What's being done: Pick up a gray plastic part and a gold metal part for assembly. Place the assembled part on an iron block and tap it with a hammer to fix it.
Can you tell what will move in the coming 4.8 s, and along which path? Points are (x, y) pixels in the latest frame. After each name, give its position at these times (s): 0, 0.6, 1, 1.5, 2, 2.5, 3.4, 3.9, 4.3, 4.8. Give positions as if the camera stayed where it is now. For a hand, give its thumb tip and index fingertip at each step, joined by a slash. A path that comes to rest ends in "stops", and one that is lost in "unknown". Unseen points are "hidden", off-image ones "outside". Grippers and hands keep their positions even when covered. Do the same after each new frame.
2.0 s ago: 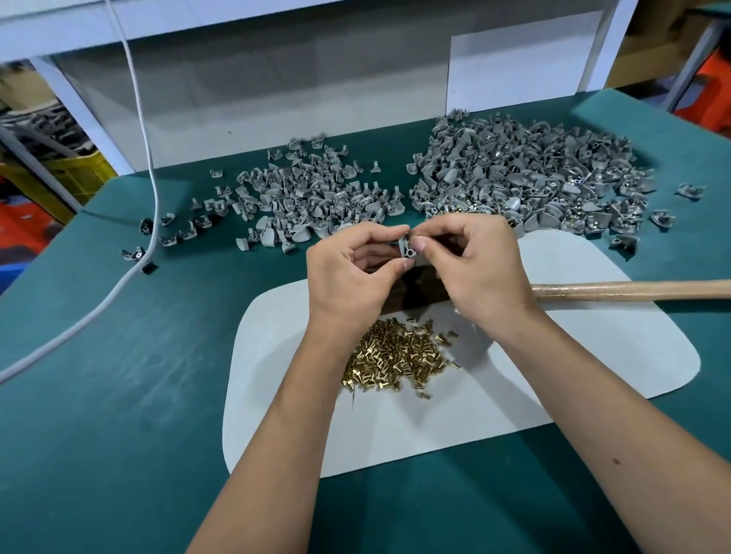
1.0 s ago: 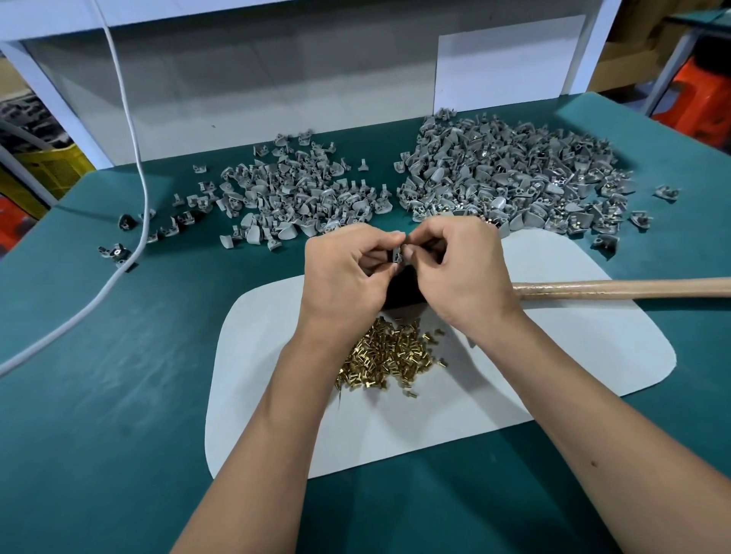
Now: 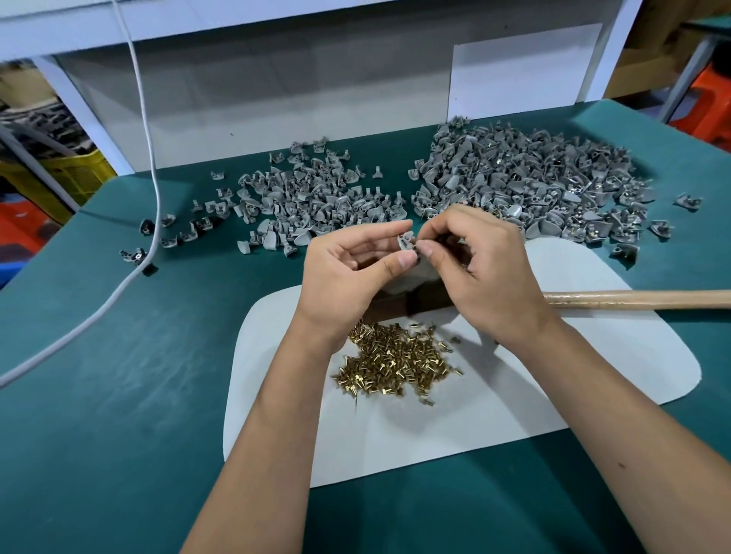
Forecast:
hammer with wooden handle: (601, 300) (601, 300) (601, 300) (583, 303) (568, 249) (611, 273) (607, 272) (599, 309) (627, 257) (612, 289)
small gray plastic part: (407, 241) (401, 246) (404, 248) (415, 269) stops
left hand: (410, 260)/(407, 227) (408, 270)/(400, 237) (409, 269)/(402, 242) (403, 269)/(404, 265) stops
right hand: (425, 243)/(425, 244) (418, 249)/(414, 249) (421, 250)/(417, 251) (490, 281)/(490, 268) (496, 225)/(499, 250) (430, 218)/(441, 233) (430, 222)/(443, 231) (429, 232)/(440, 239) (440, 202)/(453, 215) (420, 228)/(435, 239)

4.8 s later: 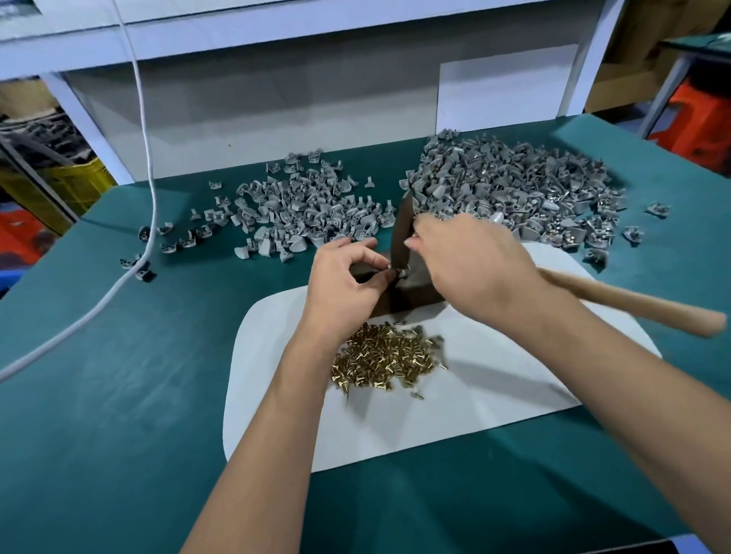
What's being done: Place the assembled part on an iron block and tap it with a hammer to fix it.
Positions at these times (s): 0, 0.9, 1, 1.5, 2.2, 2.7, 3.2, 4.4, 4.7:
hammer with wooden handle: (560, 281) (572, 300) (584, 292) (584, 292) (584, 292) (584, 292) (572, 300) (555, 256) (573, 274)
small gray plastic part: (401, 273) (401, 263) (401, 262) (402, 254) (409, 256) (411, 244) (392, 267) stops
left hand: (390, 275)/(392, 268) (390, 268)/(397, 269) (391, 266)/(397, 268) (391, 255)/(396, 254) (401, 249)/(399, 235) (398, 260)/(403, 241) (380, 269)/(382, 265) stops
right hand: (406, 234)/(421, 243) (465, 282)/(470, 281) (430, 267)/(430, 259) (399, 264)/(406, 248) (407, 255)/(420, 251) (408, 254)/(419, 236) (488, 318)/(488, 307) (411, 235)/(419, 238) (486, 313)/(480, 302)

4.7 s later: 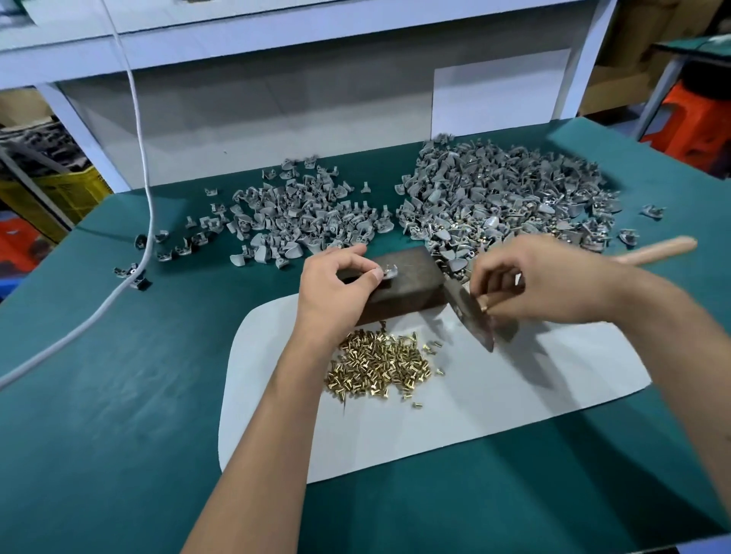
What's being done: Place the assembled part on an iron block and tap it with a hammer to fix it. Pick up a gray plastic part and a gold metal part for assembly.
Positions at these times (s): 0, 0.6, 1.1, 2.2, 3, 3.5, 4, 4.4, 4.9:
hammer with wooden handle: (571, 280) (559, 293) stops
small gray plastic part: (388, 272) (396, 267) (413, 233) hidden hidden hidden hidden hidden hidden
small gray plastic part: hidden hidden hidden (276, 257) (316, 233) (369, 243) (378, 250) (383, 254) (387, 256)
left hand: (379, 273)/(383, 273) (389, 265)/(397, 271) (264, 243)/(283, 257) (274, 261)/(272, 253) (323, 244)/(314, 227) (374, 259)/(364, 232) (376, 264)/(371, 241) (383, 266)/(380, 239) (388, 271)/(382, 244)
right hand: (484, 319)/(478, 308) (387, 274)/(383, 260) (401, 237)/(404, 234) (318, 340)/(314, 329) (370, 259)/(358, 253) (391, 249)/(394, 223) (398, 252)/(397, 227) (397, 255)/(397, 228) (397, 259)/(405, 228)

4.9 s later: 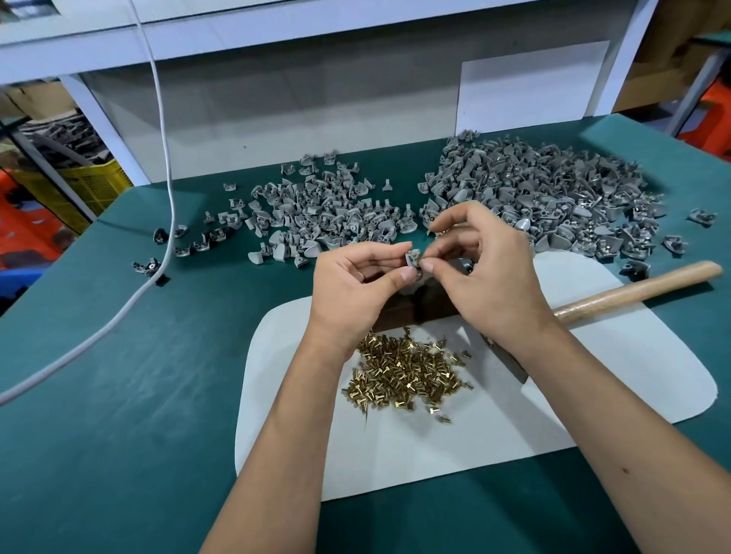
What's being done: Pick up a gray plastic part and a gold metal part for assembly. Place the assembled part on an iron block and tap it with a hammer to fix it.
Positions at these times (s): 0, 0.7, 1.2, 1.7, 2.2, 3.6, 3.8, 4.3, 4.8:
hammer with wooden handle: (601, 303) (601, 303) (601, 303) (601, 303) (601, 303) (601, 303) (601, 306) (594, 260) (604, 299)
small gray plastic part: (413, 259) (410, 255) (408, 253) (412, 253) (423, 252) (425, 261) (427, 281) stops
small gold metal rivet: (419, 264) hidden hidden hidden hidden hidden (427, 277) (425, 279) hidden
left hand: (414, 275)/(409, 246) (418, 274)/(409, 247) (412, 273)/(406, 246) (407, 265)/(413, 246) (422, 271)/(417, 241) (416, 268)/(420, 245) (417, 276)/(425, 268) (416, 287)/(416, 280) (416, 286)/(419, 282)
right hand: (424, 263)/(434, 231) (425, 259)/(418, 239) (423, 259)/(420, 242) (427, 259)/(418, 246) (436, 245)/(430, 248) (482, 283)/(481, 284) (519, 346)/(508, 325) (489, 243)/(490, 254) (454, 255)/(468, 272)

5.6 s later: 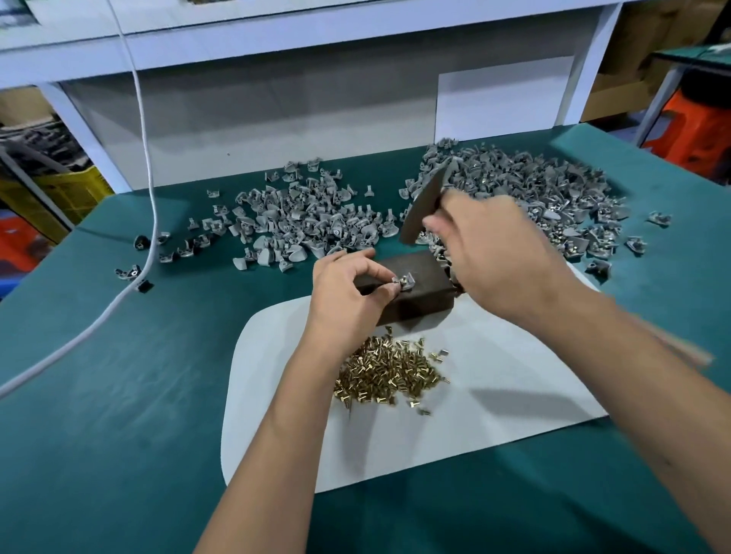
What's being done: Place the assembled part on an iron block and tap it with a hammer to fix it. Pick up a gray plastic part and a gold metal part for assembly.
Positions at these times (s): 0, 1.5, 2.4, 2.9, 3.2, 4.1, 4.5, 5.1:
hammer with wooden handle: (565, 280) (583, 300) (525, 307) stops
small gray plastic part: (405, 281) (403, 278) (447, 235) hidden hidden hidden hidden hidden
left hand: (395, 288)/(398, 280) (390, 280)/(395, 279) (389, 264)/(392, 268) (373, 256)/(373, 260) (364, 250)/(363, 252) (323, 247)/(332, 258) (329, 284)/(334, 260) (343, 274)/(346, 268)
right hand: (427, 215)/(436, 224) (477, 319)/(478, 311) (438, 249)/(441, 222) (456, 279)/(448, 265) (452, 232)/(452, 226) (397, 234)/(384, 213) (394, 228)/(383, 228) (383, 273)/(378, 267)

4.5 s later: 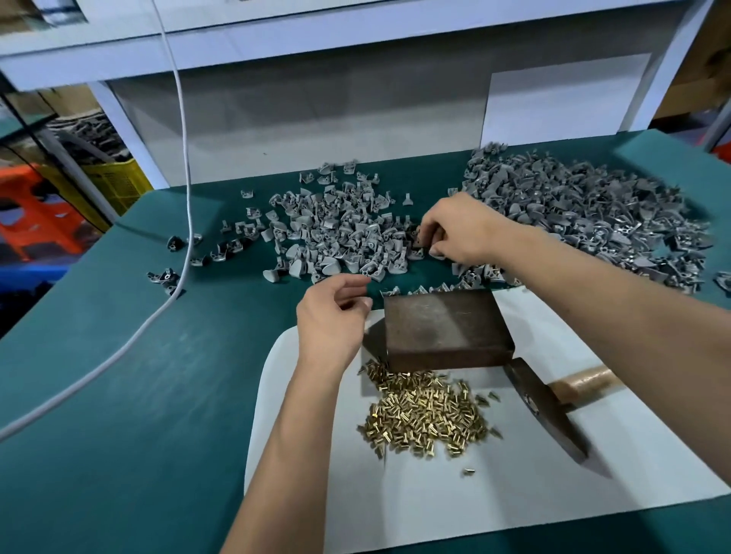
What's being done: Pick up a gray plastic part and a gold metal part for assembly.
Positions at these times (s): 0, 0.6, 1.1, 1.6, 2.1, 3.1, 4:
small gray plastic part: hidden (384, 291) (353, 288) (328, 273) (328, 274) (427, 285) (431, 291)
small gray plastic part: hidden (425, 280) (418, 255) hidden hidden hidden hidden
left hand: (364, 304)/(372, 280) (379, 292)/(384, 288) (356, 293)/(360, 278) (325, 278)/(318, 278) (330, 280)/(320, 275) (420, 300)/(417, 272) (426, 307)/(423, 282)
right hand: (436, 245)/(424, 244) (423, 295)/(418, 289) (421, 256)/(424, 247) (355, 368)/(344, 364) (346, 342)/(343, 351) (442, 287)/(444, 272) (454, 298)/(446, 295)

